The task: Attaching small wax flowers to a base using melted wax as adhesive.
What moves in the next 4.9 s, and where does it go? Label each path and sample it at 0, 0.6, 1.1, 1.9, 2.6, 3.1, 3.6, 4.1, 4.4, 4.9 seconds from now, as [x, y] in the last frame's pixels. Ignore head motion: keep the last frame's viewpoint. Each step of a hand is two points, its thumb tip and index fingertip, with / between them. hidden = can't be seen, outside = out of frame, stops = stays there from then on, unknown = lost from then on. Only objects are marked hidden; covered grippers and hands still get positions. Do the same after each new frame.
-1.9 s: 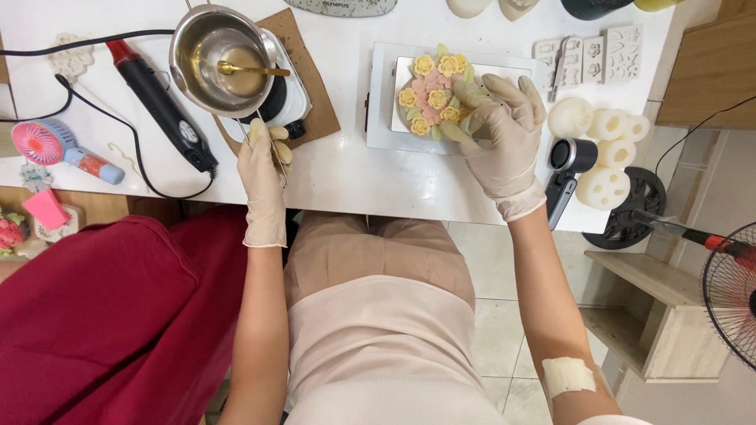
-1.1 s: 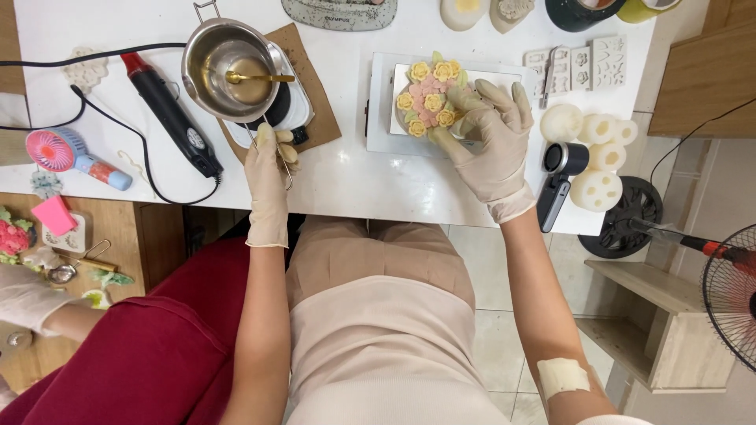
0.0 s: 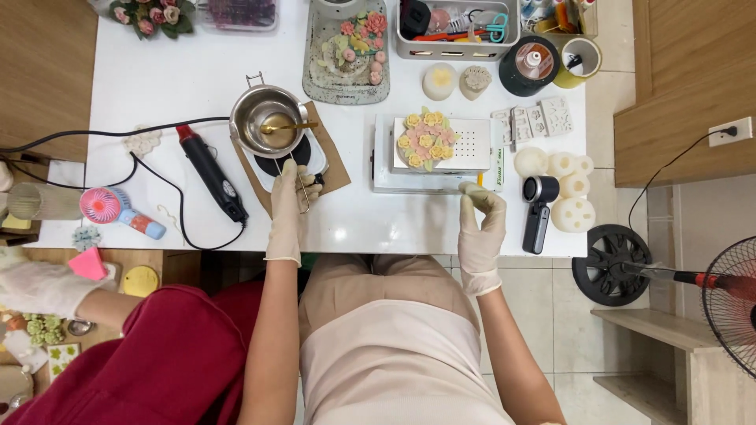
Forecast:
wax base with yellow and pink flowers: [425, 139] [425, 139] [425, 134] [415, 126] [413, 114] [397, 114] [387, 131] [379, 156] [384, 161] [413, 138]
left hand: [288, 160]/[305, 168] [379, 140]/[371, 122] [393, 120]/[404, 121] [419, 136]/[410, 108] [436, 161]/[413, 89] [413, 157]/[398, 94] [413, 172]/[400, 115] [395, 204]/[385, 130] [399, 198]/[392, 130] [439, 187]/[411, 122]
right hand: [464, 200]/[472, 194] [421, 187]/[483, 114] [411, 161]/[474, 91] [409, 164]/[496, 80] [399, 162]/[509, 94] [385, 174]/[487, 94] [386, 180]/[488, 103] [386, 203]/[473, 134] [389, 205]/[486, 135] [396, 195]/[497, 121]

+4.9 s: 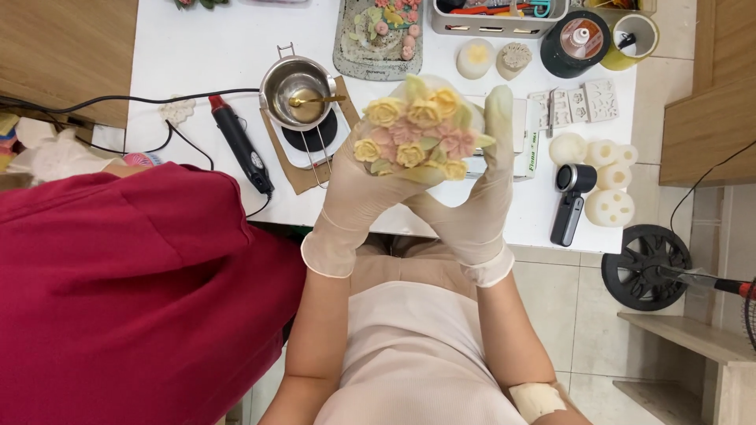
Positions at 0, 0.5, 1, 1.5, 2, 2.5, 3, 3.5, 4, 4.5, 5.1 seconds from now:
wax base with yellow and pink flowers: [419, 132] [423, 133] [422, 132] [410, 103] [456, 75] [469, 80] [482, 78] [481, 105] [481, 111] [435, 118] [410, 137]
left hand: [438, 179]/[416, 115] [435, 169]/[410, 109] [435, 166]/[408, 100] [420, 150]/[417, 88] [434, 108]/[461, 77] [434, 119]/[472, 73] [479, 129]/[495, 60] [485, 144]/[467, 81] [492, 147]/[477, 75] [453, 158]/[442, 110] [388, 179]/[409, 116]
right hand: [397, 186]/[496, 114] [402, 180]/[466, 113] [402, 178]/[449, 116] [393, 169]/[464, 85] [432, 146]/[492, 88] [437, 160]/[500, 98] [480, 149]/[524, 98] [501, 142]/[503, 108] [501, 140]/[488, 114] [471, 170]/[464, 147] [468, 206]/[460, 151]

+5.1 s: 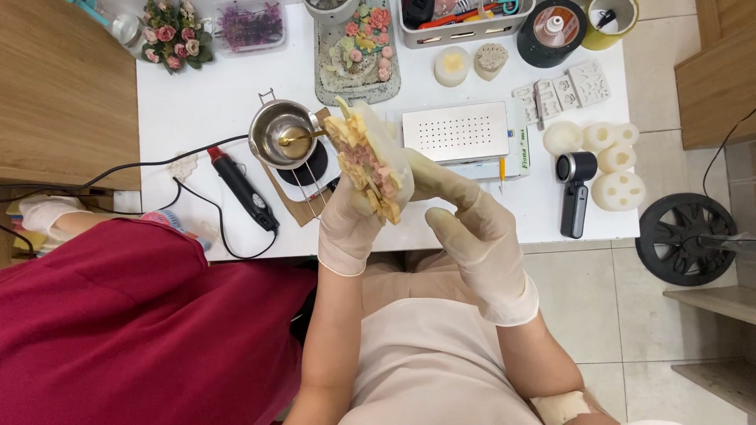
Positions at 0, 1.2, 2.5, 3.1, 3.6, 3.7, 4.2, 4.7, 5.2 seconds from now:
wax base with yellow and pink flowers: [372, 161] [369, 172] [246, 174] [248, 178] [246, 177] [246, 175] [279, 151] [292, 151] [288, 151]
long gold spoon: [302, 137] [302, 137] [302, 137] [310, 126] [320, 127] [321, 123] [355, 109] [379, 118] [378, 119]
left hand: [358, 203]/[377, 137] [361, 217]/[373, 141] [270, 182]/[243, 166] [275, 185]/[247, 170] [272, 185]/[244, 170] [272, 184]/[244, 169] [306, 165]/[275, 147] [322, 171]/[285, 143] [317, 172]/[280, 140]
right hand: [433, 219]/[417, 168] [439, 196]/[415, 161] [300, 128]/[297, 111] [303, 107]/[297, 108] [325, 90]/[316, 99] [330, 83]/[321, 95] [367, 53]/[357, 73] [409, 69]/[390, 85] [418, 70]/[393, 91]

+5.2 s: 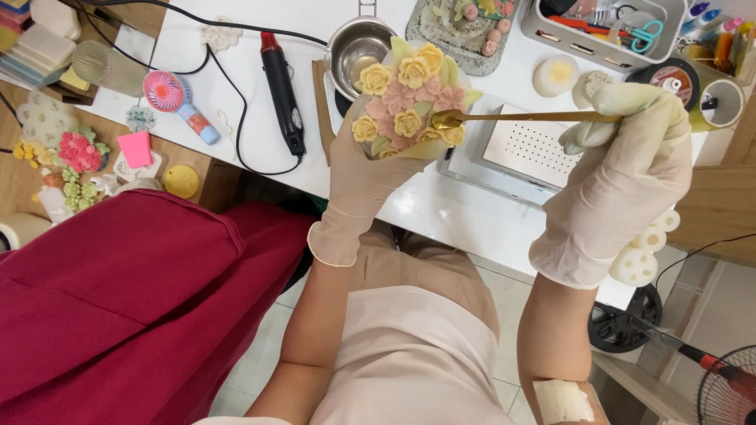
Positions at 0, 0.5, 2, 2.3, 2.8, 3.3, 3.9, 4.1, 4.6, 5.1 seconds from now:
wax base with yellow and pink flowers: [413, 103] [415, 101] [410, 98] [354, 98] [302, 73] [349, 163] [306, 119] [293, 99] [359, 58] [412, 69]
long gold spoon: [527, 117] [527, 123] [521, 126] [498, 78] [408, 67] [404, 68] [396, 78] [404, 75] [493, 50] [518, 75]
left hand: [438, 148]/[408, 82] [438, 150]/[409, 87] [435, 146]/[404, 82] [391, 136]/[351, 83] [337, 107]/[298, 60] [361, 178]/[344, 125] [332, 157]/[305, 97] [322, 140]/[293, 84] [380, 91]/[353, 49] [431, 107]/[403, 58]
right hand: [662, 112]/[606, 114] [674, 126]/[611, 139] [687, 163]/[605, 163] [587, 70]/[559, 68] [436, 45]/[422, 48] [429, 48]/[416, 51] [433, 45]/[416, 50] [445, 44]/[428, 49] [560, 22]/[545, 29] [624, 52]/[584, 59]

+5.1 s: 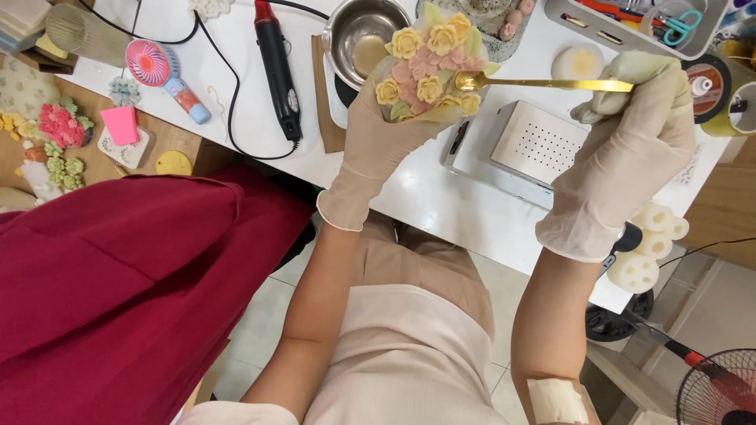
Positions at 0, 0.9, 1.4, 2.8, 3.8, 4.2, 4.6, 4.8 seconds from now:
wax base with yellow and pink flowers: [431, 71] [439, 87] [437, 88] [413, 76] [400, 60] [423, 73] [464, 87] [541, 129]
long gold spoon: [543, 83] [551, 106] [547, 114] [567, 70] hidden hidden [387, 50] [387, 50]
left hand: [449, 115]/[422, 57] [457, 133]/[426, 66] [457, 132]/[425, 65] [426, 118]/[412, 64] [359, 49]/[377, 29] [376, 60]/[393, 37] [408, 61]/[450, 52] [484, 89]/[523, 97]
right hand: [669, 73]/[623, 77] [685, 122]/[633, 118] [685, 151]/[628, 137] [698, 111]/[647, 103] [389, 91]/[387, 83] [380, 94]/[387, 73] [468, 123]/[462, 108] [576, 177]/[562, 149]

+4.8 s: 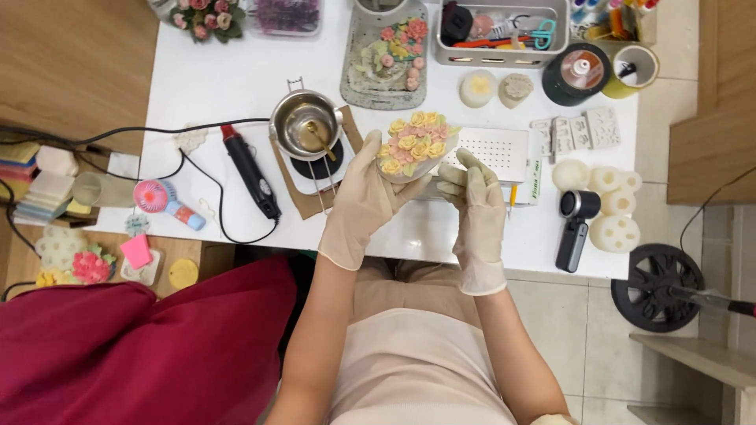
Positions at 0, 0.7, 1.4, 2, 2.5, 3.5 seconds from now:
wax base with yellow and pink flowers: [417, 145] [483, 128] [480, 128] [468, 135] stops
left hand: [371, 134]/[407, 129] [453, 102]/[476, 117] [449, 117]/[439, 128] [428, 149]/[433, 140] [414, 158]/[431, 167] [483, 298]/[463, 294]
right hand: [476, 170]/[462, 154] [523, 150]/[513, 141] [519, 145]/[512, 137] [520, 143]/[514, 135] [529, 122]/[519, 116] [550, 136]/[549, 124]

